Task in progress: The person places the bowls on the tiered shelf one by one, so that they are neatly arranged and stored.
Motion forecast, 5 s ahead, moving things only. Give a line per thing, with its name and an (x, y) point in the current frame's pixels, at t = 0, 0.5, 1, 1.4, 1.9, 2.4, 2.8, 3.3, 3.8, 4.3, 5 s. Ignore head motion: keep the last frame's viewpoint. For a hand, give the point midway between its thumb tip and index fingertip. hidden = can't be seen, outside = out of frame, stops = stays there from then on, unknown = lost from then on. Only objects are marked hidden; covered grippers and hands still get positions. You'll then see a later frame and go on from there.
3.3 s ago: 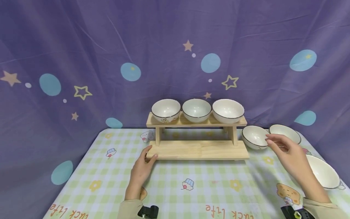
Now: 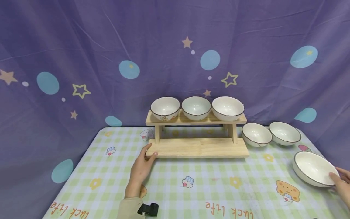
white bowl with dark rim: hidden hidden (313, 167) (307, 162) (294, 159) (278, 157) (261, 159) (240, 157) (220, 155) (212, 153) (201, 152)

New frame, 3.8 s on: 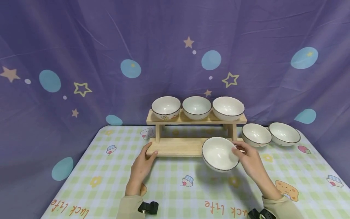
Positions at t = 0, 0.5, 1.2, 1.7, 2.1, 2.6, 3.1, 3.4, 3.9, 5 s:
white bowl with dark rim: (220, 155) (212, 153) (201, 151) (191, 148) (183, 147) (175, 145) (171, 141) stops
right hand: (229, 145) (219, 143) (209, 141) (198, 139) (190, 139) (183, 139) (180, 137) (179, 136) (183, 138) (223, 133)

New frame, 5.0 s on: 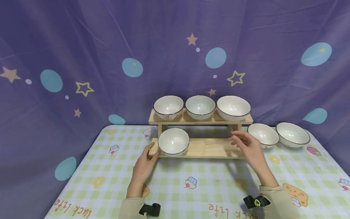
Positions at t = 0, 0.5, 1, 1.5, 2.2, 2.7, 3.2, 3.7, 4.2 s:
right hand: (228, 134) (248, 132) (261, 134) (272, 138) (269, 140) (271, 142) (277, 139) (280, 137) (279, 135)

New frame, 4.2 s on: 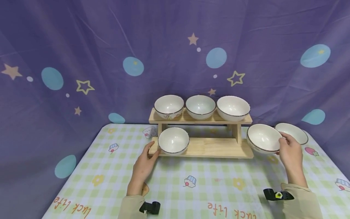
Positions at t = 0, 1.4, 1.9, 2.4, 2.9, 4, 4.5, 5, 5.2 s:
white bowl with dark rim: (265, 139) (246, 141) (235, 140) (224, 140) (215, 141) (207, 143) stops
right hand: (278, 135) (257, 133) (246, 134) (235, 136) (226, 139) (217, 142) stops

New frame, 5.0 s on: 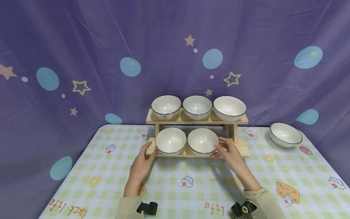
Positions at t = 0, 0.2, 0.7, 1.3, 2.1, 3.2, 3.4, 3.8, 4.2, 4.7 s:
right hand: (213, 141) (213, 141) (219, 138) (231, 135) (253, 130) (280, 127) (284, 127) (293, 132) (297, 136) (297, 136)

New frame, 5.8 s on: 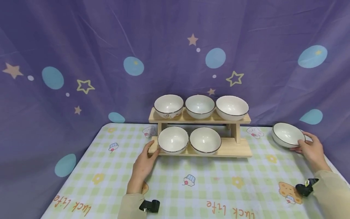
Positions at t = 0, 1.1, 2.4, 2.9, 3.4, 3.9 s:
pale greenish-white bowl with dark rim: (288, 136) (281, 141) (265, 144) (257, 145) (250, 146) (242, 146)
right hand: (295, 135) (287, 141) (273, 142) (265, 142) (258, 142) (251, 142)

